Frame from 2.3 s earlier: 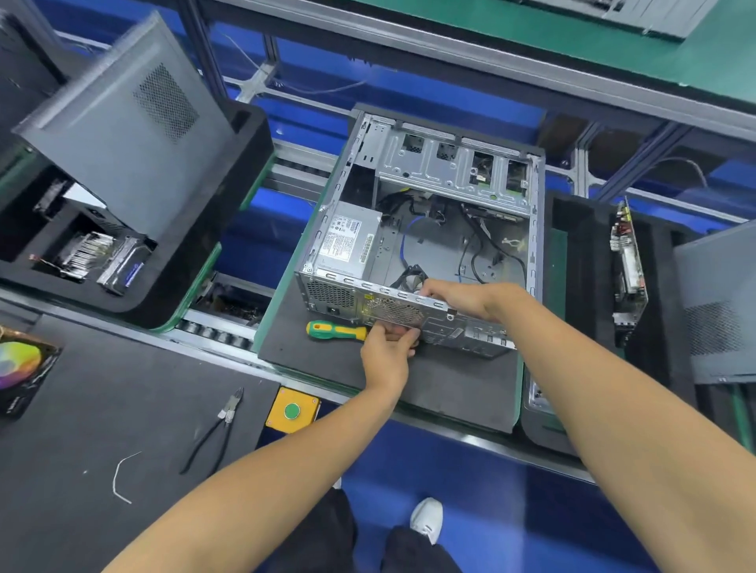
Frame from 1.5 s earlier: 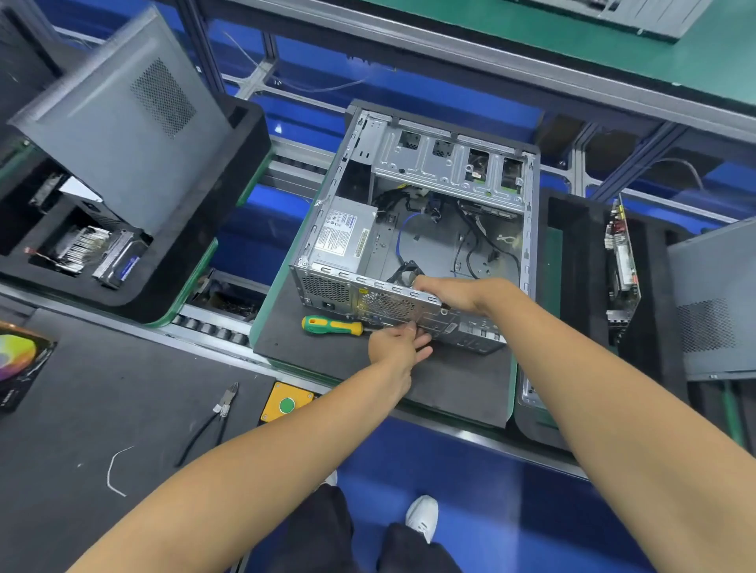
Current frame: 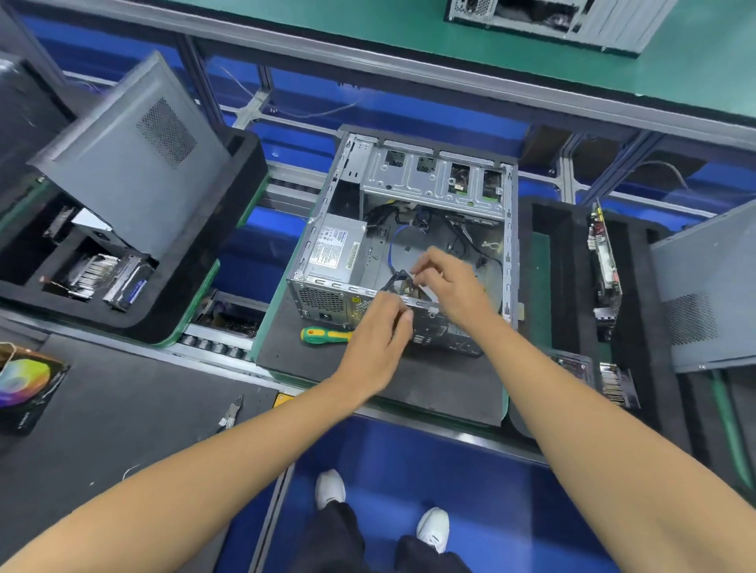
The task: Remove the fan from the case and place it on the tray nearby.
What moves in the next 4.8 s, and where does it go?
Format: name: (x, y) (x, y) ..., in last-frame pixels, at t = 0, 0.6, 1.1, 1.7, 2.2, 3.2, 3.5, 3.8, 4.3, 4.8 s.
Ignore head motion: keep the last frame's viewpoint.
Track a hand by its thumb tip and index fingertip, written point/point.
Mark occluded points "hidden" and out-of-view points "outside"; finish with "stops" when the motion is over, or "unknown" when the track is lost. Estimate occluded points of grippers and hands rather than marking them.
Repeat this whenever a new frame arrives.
black cooling fan: (402, 286) (436, 293) (426, 292) (416, 291) (409, 282) (437, 217) (441, 212) (483, 200) (590, 220) (568, 253)
left hand: (406, 310)/(403, 324) (570, 371)/(548, 348) (483, 273)/(472, 270) (409, 298)/(411, 267) (409, 282)/(409, 260) (433, 205)/(422, 197) (432, 204)/(420, 197) (471, 191)/(457, 186) (584, 218)/(567, 223) (562, 249)/(542, 242)
right hand: (423, 271)/(414, 275) (559, 348)/(560, 341) (569, 360)/(553, 371) (538, 296)/(540, 293) (472, 282)/(491, 260) (431, 251)/(444, 227) (453, 238)/(455, 223) (580, 208)/(565, 198) (602, 273)/(590, 257) (604, 277)/(589, 261)

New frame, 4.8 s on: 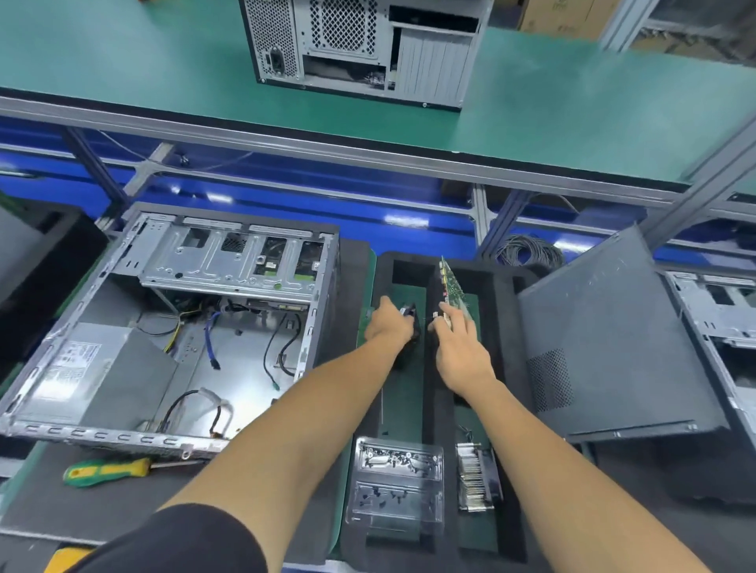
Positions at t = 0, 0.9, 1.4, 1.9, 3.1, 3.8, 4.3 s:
black cooling fan: (409, 327) (423, 351) (422, 313) (421, 314) (406, 325) hidden hidden
left hand: (409, 319)/(392, 310) (417, 346)/(423, 338) (426, 325)/(417, 303) (424, 320)/(422, 305) (165, 370)/(154, 362) stops
right hand: (450, 350)/(436, 331) (450, 352)/(432, 333) (449, 351)/(433, 328) (452, 351)/(435, 329) (408, 347)/(416, 304) (403, 354)/(409, 311) (404, 423)/(408, 368)

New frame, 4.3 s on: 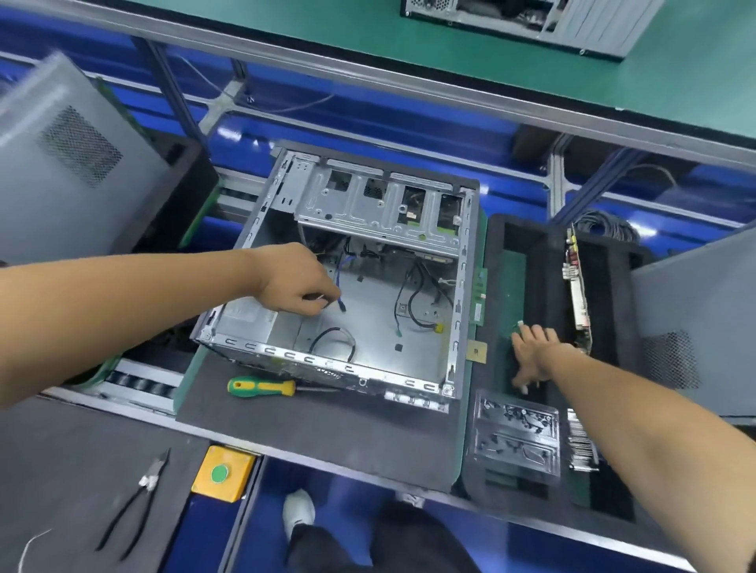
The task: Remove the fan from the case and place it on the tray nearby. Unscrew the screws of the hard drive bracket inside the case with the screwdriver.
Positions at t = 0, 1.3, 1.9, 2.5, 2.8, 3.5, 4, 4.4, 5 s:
green and yellow screwdriver: (279, 388) (279, 388) (268, 401) (256, 416) (234, 387) (445, 177) (435, 145) (453, 153) (471, 164)
left hand: (321, 301)/(311, 299) (318, 275)/(315, 275) (262, 417)/(282, 416) (243, 436)/(251, 414) (240, 379)/(243, 383) (390, 171)/(383, 151) (413, 191)/(411, 186) (445, 198)/(444, 196) (456, 202)/(456, 203)
right hand: (515, 382)/(517, 331) (449, 272)/(465, 247) (447, 269)/(466, 247) (428, 269)/(442, 244) (388, 286)/(390, 265) (468, 197)/(471, 193) (440, 110)/(457, 111) (447, 106)/(470, 108) (466, 120)/(488, 123)

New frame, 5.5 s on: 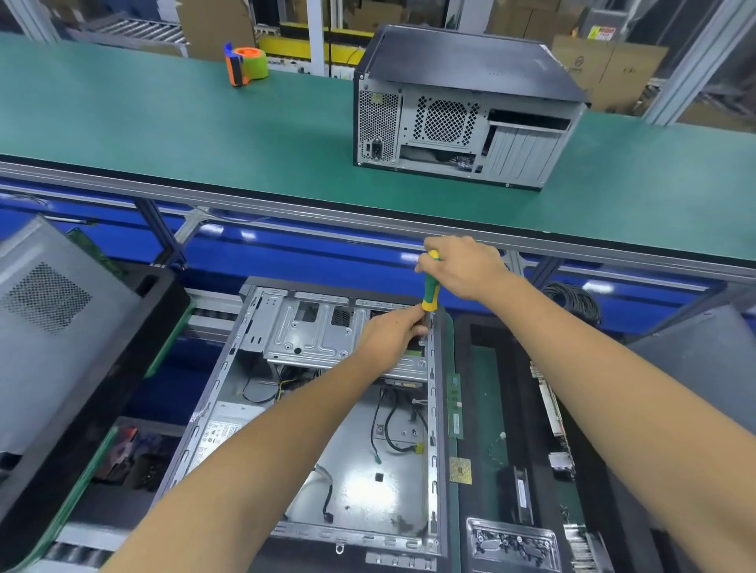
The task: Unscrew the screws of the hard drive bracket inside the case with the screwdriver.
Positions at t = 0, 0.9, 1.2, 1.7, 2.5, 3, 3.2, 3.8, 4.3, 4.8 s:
green and yellow screwdriver: (430, 297) (437, 304) (428, 307) (423, 309) (431, 308) (434, 306) (434, 308) (433, 312) (443, 310) (434, 311)
left hand: (420, 324)/(418, 327) (422, 335)/(422, 335) (417, 332)/(420, 335) (423, 343)/(419, 336) stops
right hand: (421, 263)/(438, 271) (433, 259)/(466, 280) (431, 272)/(444, 283) (435, 296)/(418, 299) (428, 292)/(425, 291) (443, 295)/(440, 287) (443, 303)/(436, 298) (440, 288)/(444, 288) (446, 275)/(450, 277) (429, 273)/(443, 274)

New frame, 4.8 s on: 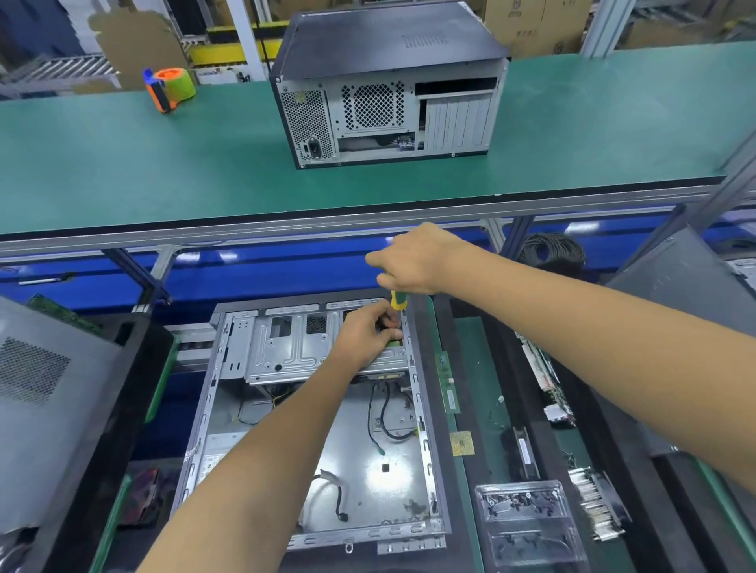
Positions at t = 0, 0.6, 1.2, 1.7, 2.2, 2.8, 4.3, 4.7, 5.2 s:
right hand: (381, 266)/(396, 264) (389, 272)/(400, 273) (400, 277)/(388, 270) (393, 277)/(386, 274) (394, 289)/(376, 279) (379, 268)/(379, 267) (395, 289)/(377, 275) (391, 268)/(399, 265) (392, 266)/(402, 263)

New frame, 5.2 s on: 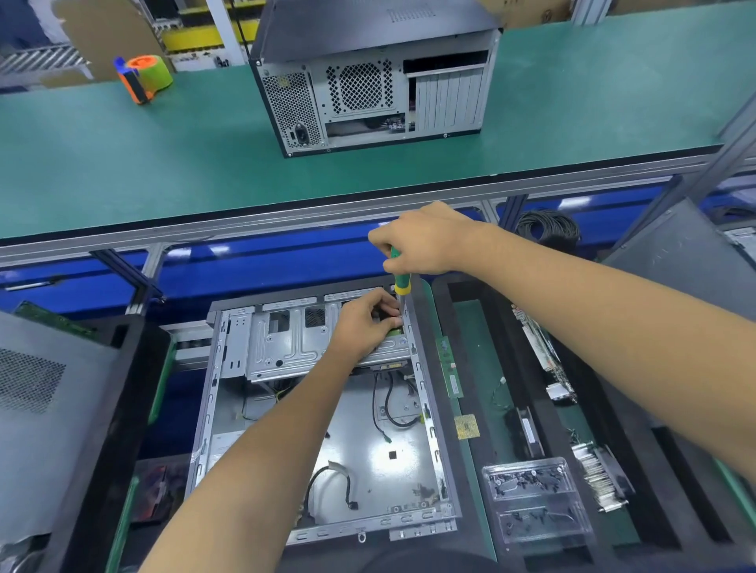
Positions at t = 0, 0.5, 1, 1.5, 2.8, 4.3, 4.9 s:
green and yellow screwdriver: (402, 282) (402, 281) (397, 288) (348, 289) (332, 302) (342, 295) (336, 300)
left hand: (400, 324)/(397, 311) (400, 317)/(390, 303) (360, 295)/(347, 284) (341, 314)/(347, 313) (348, 325)/(343, 321) (351, 331)/(343, 325) (349, 331)/(344, 326)
right hand: (390, 255)/(400, 252) (389, 254)/(402, 249) (382, 262)/(395, 256) (339, 259)/(347, 256) (328, 282)/(321, 290) (346, 286)/(333, 283) (324, 289)/(313, 275)

